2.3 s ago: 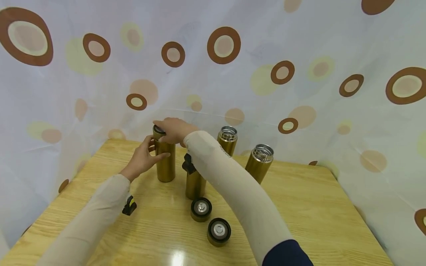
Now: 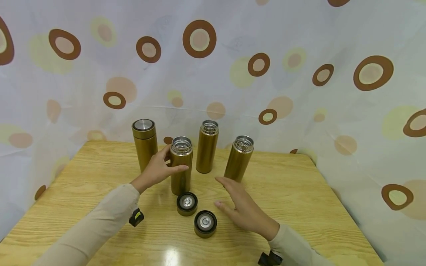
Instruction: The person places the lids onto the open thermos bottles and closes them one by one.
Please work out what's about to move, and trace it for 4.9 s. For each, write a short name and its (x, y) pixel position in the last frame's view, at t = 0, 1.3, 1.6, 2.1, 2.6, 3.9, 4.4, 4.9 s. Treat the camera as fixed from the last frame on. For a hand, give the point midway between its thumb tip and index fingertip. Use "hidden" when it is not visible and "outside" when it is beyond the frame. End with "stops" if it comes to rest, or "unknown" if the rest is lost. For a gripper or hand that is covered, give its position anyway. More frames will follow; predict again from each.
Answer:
gold and black thermos lid: (187, 203) (186, 203) (186, 204) (185, 203) (190, 198) (204, 171) (207, 160) (206, 143)
right hand: (220, 187) (192, 203) (191, 203) (190, 202) (194, 195) (208, 166) (213, 153) (213, 135)

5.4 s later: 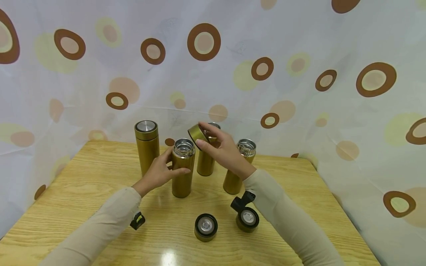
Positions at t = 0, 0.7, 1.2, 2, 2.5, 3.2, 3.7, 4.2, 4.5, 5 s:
gold and black thermos lid: (198, 136) (186, 141) (183, 145) stops
right hand: (203, 132) (187, 139) (183, 144) (183, 144) (182, 147) (183, 147) (182, 146) (182, 143) stops

